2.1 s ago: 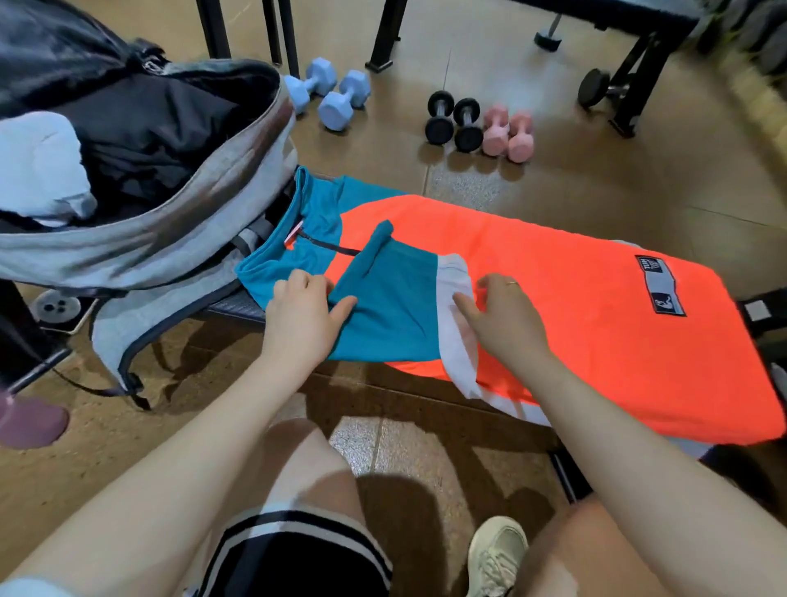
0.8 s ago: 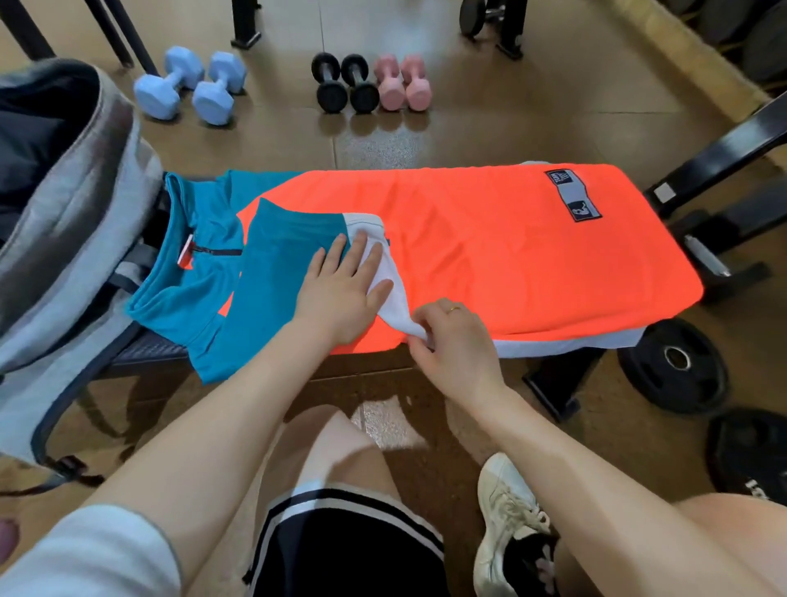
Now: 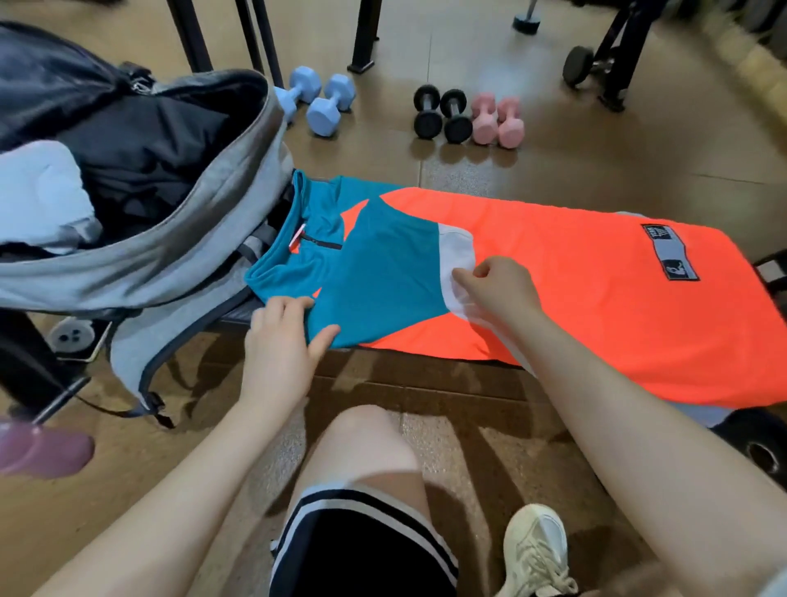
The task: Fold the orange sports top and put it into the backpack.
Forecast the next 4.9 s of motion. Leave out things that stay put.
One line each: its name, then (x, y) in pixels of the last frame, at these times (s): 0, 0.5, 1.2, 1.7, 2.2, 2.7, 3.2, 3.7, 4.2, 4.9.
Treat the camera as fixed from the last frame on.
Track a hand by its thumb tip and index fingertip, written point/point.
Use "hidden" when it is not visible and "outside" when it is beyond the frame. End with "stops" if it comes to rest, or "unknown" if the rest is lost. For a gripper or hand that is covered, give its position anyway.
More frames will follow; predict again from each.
left hand: (330, 327)/(307, 305) (327, 301)/(321, 280) (514, 336)/(508, 334) (498, 284)/(490, 272) (615, 357)/(621, 344) (672, 329)/(656, 326) (657, 287)/(641, 281) (621, 335)/(568, 295) (593, 332)/(563, 291) (619, 281)/(572, 266)
right hand: (460, 271)/(471, 287) (490, 259)/(491, 248) (575, 379)/(582, 379) (594, 313)/(598, 299) (626, 411)/(667, 390) outside/(780, 411) outside outside/(785, 293) (653, 349)/(637, 303) (698, 274)/(671, 273)

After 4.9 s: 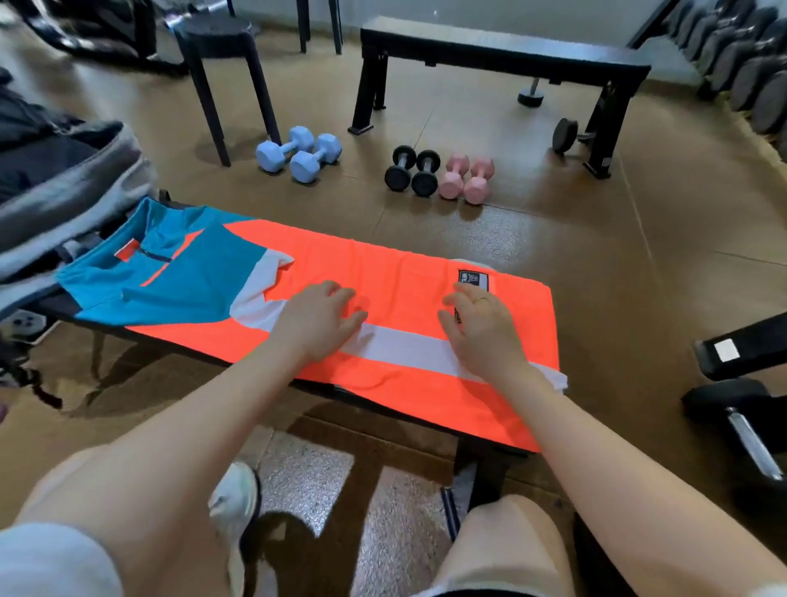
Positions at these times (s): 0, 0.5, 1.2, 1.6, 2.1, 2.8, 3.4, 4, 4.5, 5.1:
orange and teal sports top: (314, 308) (314, 308) (334, 320) (323, 276) (308, 290) (317, 306) (320, 307) (319, 299) (317, 308) (315, 311)
left hand: (367, 310)/(350, 294) (310, 213)/(316, 210) (275, 250)/(259, 259) (272, 200)/(274, 185) (244, 207)/(240, 198) (275, 226)/(257, 228) (205, 237)/(232, 229) (304, 217)/(302, 223) (353, 248)/(351, 245) (362, 257)/(363, 265)
right hand: (440, 311)/(446, 312) (353, 221)/(349, 223) (287, 227)/(290, 237) (278, 211)/(275, 210) (302, 201)/(302, 188) (297, 251)/(297, 253) (332, 231)/(317, 219) (368, 228)/(369, 231) (378, 260)/(384, 264) (439, 249)/(433, 255)

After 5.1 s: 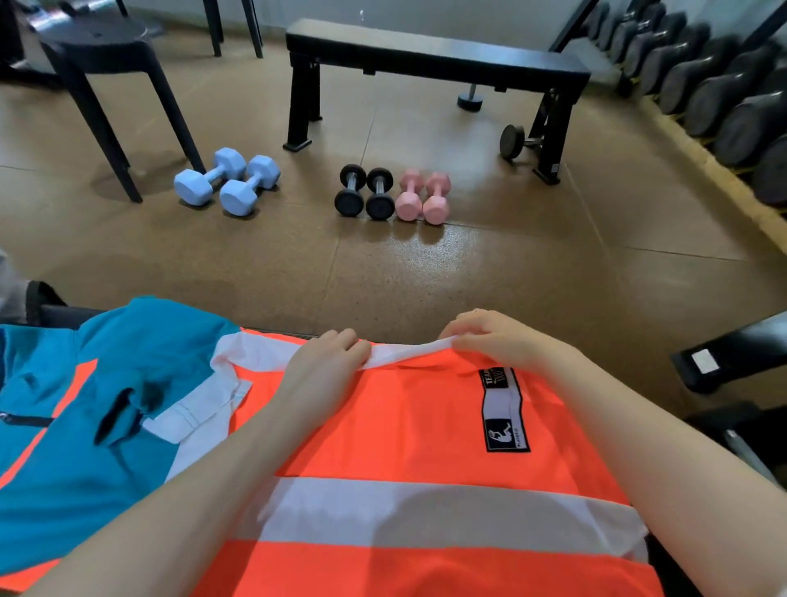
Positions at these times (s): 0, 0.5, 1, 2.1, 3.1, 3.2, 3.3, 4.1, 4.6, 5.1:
orange and teal sports top: (295, 468) (296, 461) (283, 468) (272, 464) (303, 476) (276, 481) (264, 481) (254, 460) (235, 468) (262, 462)
left hand: (349, 371)/(350, 377) (400, 344)/(394, 343) (426, 403)/(403, 396) (404, 359)/(403, 345) (268, 471)/(242, 416) (217, 482)/(200, 448) (176, 484)/(165, 458) (111, 366)/(110, 361) (106, 341)/(71, 353) (111, 353)/(124, 365)
right hand: (448, 345)/(439, 349) (519, 342)/(514, 337) (580, 402)/(575, 406) (511, 383)/(494, 364) (382, 455)/(392, 393) (331, 491)/(338, 432) (285, 516)/(300, 472) (226, 382)/(239, 370) (207, 345)/(224, 362) (252, 397)/(225, 384)

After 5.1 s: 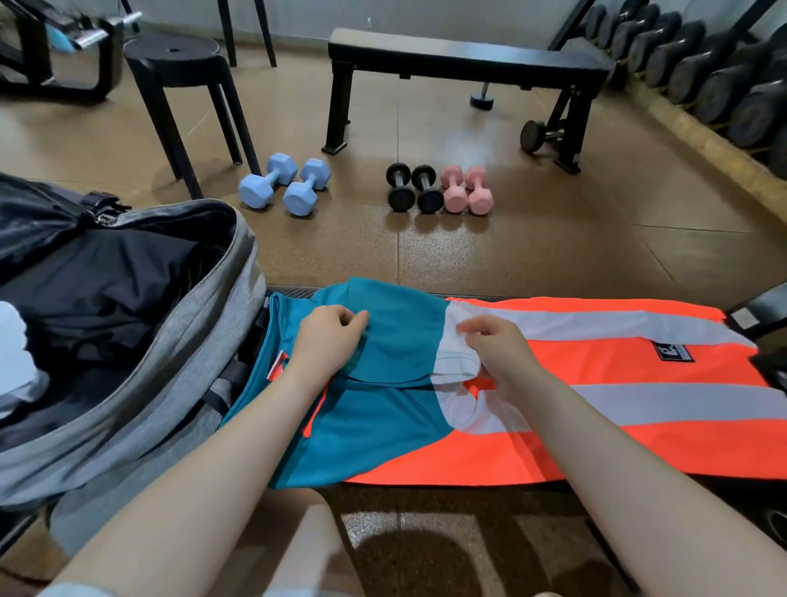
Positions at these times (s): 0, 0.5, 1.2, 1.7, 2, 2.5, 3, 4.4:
orange and teal sports top: (510, 384) (510, 382) (505, 385) (498, 368) (539, 361) (566, 363) (559, 362) (408, 395)
left hand: (360, 312)/(357, 325) (345, 352)/(335, 326) (432, 350)/(391, 290) (665, 354)/(656, 343) (768, 403)/(733, 378) outside/(783, 429) outside/(747, 399) (304, 411)/(274, 372)
right hand: (472, 342)/(457, 330) (468, 358)/(478, 323) (504, 334)/(523, 299) (732, 360)/(719, 357) (762, 365)/(742, 378) (704, 320)/(706, 317) (706, 296)/(692, 273) (328, 301)/(326, 302)

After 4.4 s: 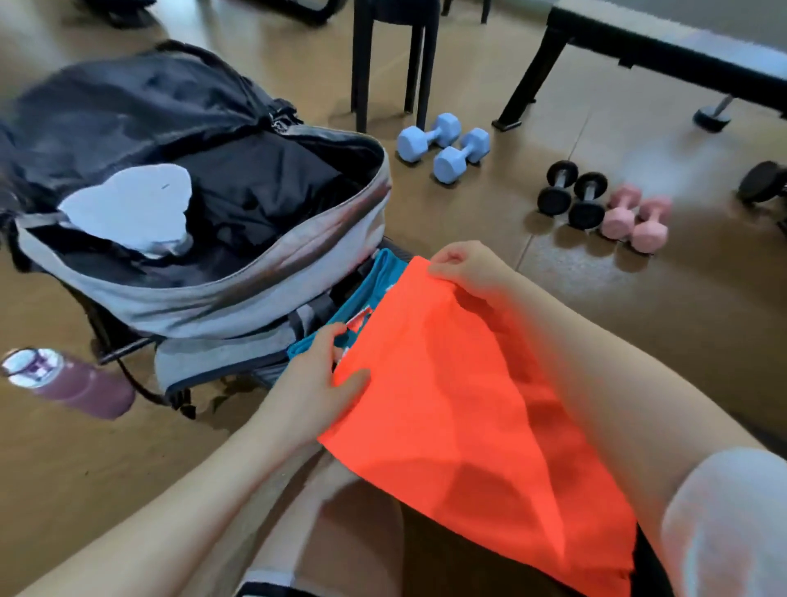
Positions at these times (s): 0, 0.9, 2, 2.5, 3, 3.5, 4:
orange and teal sports top: (467, 406) (455, 405) (551, 422) (599, 436) (602, 434) (615, 430) (706, 473)
left hand: (363, 369)/(353, 321) (448, 332)/(456, 320) (577, 410)/(576, 343) (590, 420)/(577, 346) (709, 535)/(705, 506) outside/(739, 594) outside
right hand: (431, 277)/(429, 277) (573, 349)/(578, 344) (722, 404)/(739, 391) (637, 430)/(657, 388) (786, 461)/(784, 439) (750, 401)/(752, 379) outside

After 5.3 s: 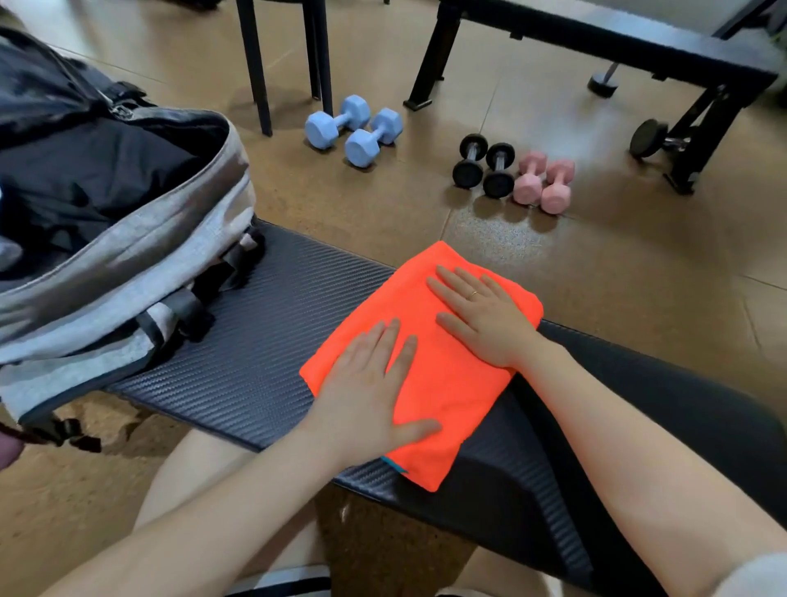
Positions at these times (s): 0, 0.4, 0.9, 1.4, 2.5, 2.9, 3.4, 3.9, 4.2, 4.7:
orange and teal sports top: (424, 357) (418, 354) (415, 336) (461, 330) (413, 398) (415, 399) (389, 393) (360, 385) (368, 388) (356, 383)
left hand: (434, 424)/(401, 351) (443, 448)/(420, 351) (391, 424)/(393, 392) (360, 247)/(373, 247) (461, 404)/(429, 305) (482, 447)/(461, 340) (359, 346)/(355, 319) (334, 340)/(322, 297) (322, 343)/(324, 328) (337, 327)/(306, 304)
right hand: (442, 317)/(429, 276) (511, 312)/(497, 303) (518, 332)/(497, 297) (549, 282)/(573, 302) (512, 350)/(515, 322) (509, 371)/(535, 369) (378, 293)/(407, 285) (406, 336)/(389, 327) (359, 319)/(332, 280) (321, 300)/(324, 276)

